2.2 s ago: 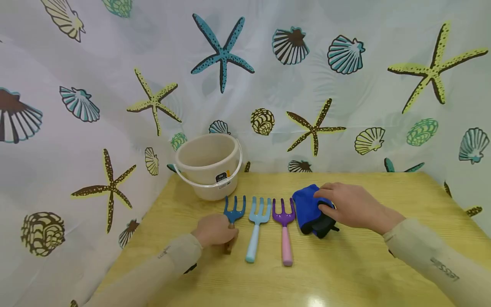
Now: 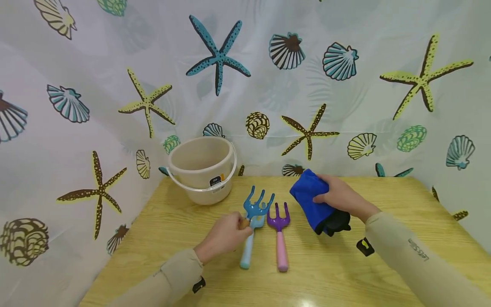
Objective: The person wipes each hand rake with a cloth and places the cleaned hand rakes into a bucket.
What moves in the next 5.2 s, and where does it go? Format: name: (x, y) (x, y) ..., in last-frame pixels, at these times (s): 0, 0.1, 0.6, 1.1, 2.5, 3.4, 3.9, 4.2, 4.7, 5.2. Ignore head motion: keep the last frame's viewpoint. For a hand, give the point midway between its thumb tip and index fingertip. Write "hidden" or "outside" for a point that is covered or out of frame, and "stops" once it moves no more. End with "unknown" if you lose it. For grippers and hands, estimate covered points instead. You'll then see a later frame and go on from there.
dark blue hand rake with wooden handle: (252, 214) (255, 213) (266, 222) (271, 226) (265, 219) (273, 226) (273, 226) (275, 228) stops
blue and black cloth: (316, 203) (313, 201) (283, 213) (284, 224) (290, 230) (287, 215) (289, 205) (282, 214) stops
left hand: (251, 224) (253, 224) (267, 228) (269, 236) (267, 226) (272, 231) (271, 231) (273, 234) stops
right hand: (312, 185) (308, 183) (280, 192) (271, 203) (276, 211) (276, 203) (278, 194) (270, 204) stops

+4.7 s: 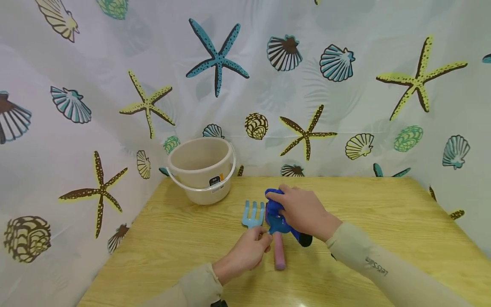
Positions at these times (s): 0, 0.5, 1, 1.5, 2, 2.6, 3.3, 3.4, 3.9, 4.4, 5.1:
dark blue hand rake with wooden handle: (275, 228) (274, 228) (268, 226) (270, 225) (273, 226) (268, 219) (270, 223) (271, 223) (271, 222) (273, 225) (276, 227)
blue and black cloth: (282, 213) (280, 214) (286, 231) (278, 223) (281, 223) (291, 218) (287, 222) (291, 217) (292, 212) (289, 211) (286, 213)
left hand: (272, 234) (272, 233) (269, 230) (270, 229) (273, 229) (267, 224) (270, 228) (269, 228) (269, 226) (272, 230) (273, 234)
right hand: (272, 204) (269, 203) (269, 215) (264, 206) (268, 205) (278, 201) (276, 206) (279, 205) (280, 197) (278, 199) (274, 200)

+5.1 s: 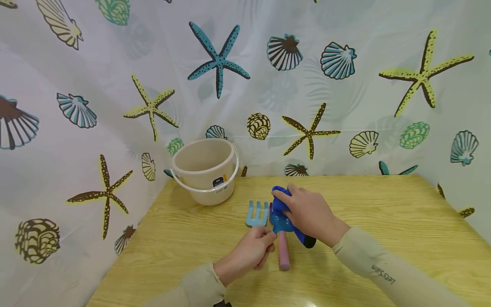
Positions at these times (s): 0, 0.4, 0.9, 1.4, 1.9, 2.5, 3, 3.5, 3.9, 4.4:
dark blue hand rake with wooden handle: (278, 227) (278, 225) (279, 229) (277, 227) (279, 227) (277, 228) (272, 223) (275, 224) (270, 220) (274, 223)
blue and black cloth: (288, 213) (289, 197) (283, 206) (281, 215) (285, 196) (291, 214) (295, 223) (295, 211) (293, 228) (294, 219)
right hand: (276, 200) (279, 191) (276, 197) (271, 199) (277, 189) (280, 202) (283, 204) (286, 202) (276, 213) (282, 207)

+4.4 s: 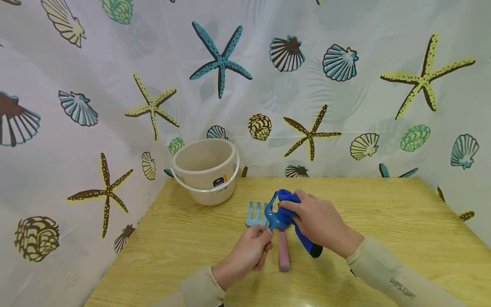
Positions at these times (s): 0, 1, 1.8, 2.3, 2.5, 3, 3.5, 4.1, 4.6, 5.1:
dark blue hand rake with wooden handle: (275, 223) (275, 226) (278, 226) (276, 229) (278, 228) (277, 226) (282, 228) stops
blue and black cloth: (295, 220) (288, 227) (292, 212) (284, 224) (288, 219) (281, 217) (288, 202) (283, 215) (285, 217) (291, 199)
left hand: (273, 229) (276, 230) (276, 231) (276, 233) stops
right hand: (283, 208) (273, 214) (281, 204) (272, 212) (277, 206) (270, 202) (279, 192) (271, 206) (274, 206) (280, 193)

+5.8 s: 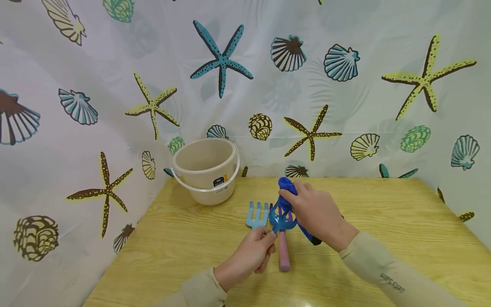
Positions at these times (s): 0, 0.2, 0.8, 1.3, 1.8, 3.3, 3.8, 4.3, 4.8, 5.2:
blue and black cloth: (293, 204) (296, 208) (299, 215) (300, 224) (299, 216) (293, 235) (300, 227) (292, 234) (301, 215) (290, 230)
right hand: (285, 198) (284, 197) (288, 204) (287, 206) (289, 205) (280, 222) (289, 218) (280, 221) (294, 207) (278, 216)

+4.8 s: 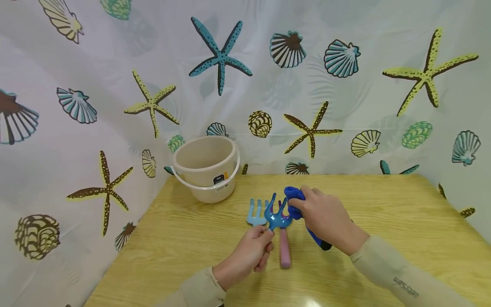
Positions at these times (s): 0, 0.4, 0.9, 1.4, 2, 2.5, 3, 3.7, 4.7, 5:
blue and black cloth: (301, 213) (289, 228) (291, 216) (291, 219) (294, 205) (288, 226) (287, 217) (286, 225) (292, 228) (295, 222)
right hand: (294, 205) (278, 214) (283, 207) (278, 198) (285, 194) (274, 210) (280, 202) (276, 208) (277, 214) (283, 207)

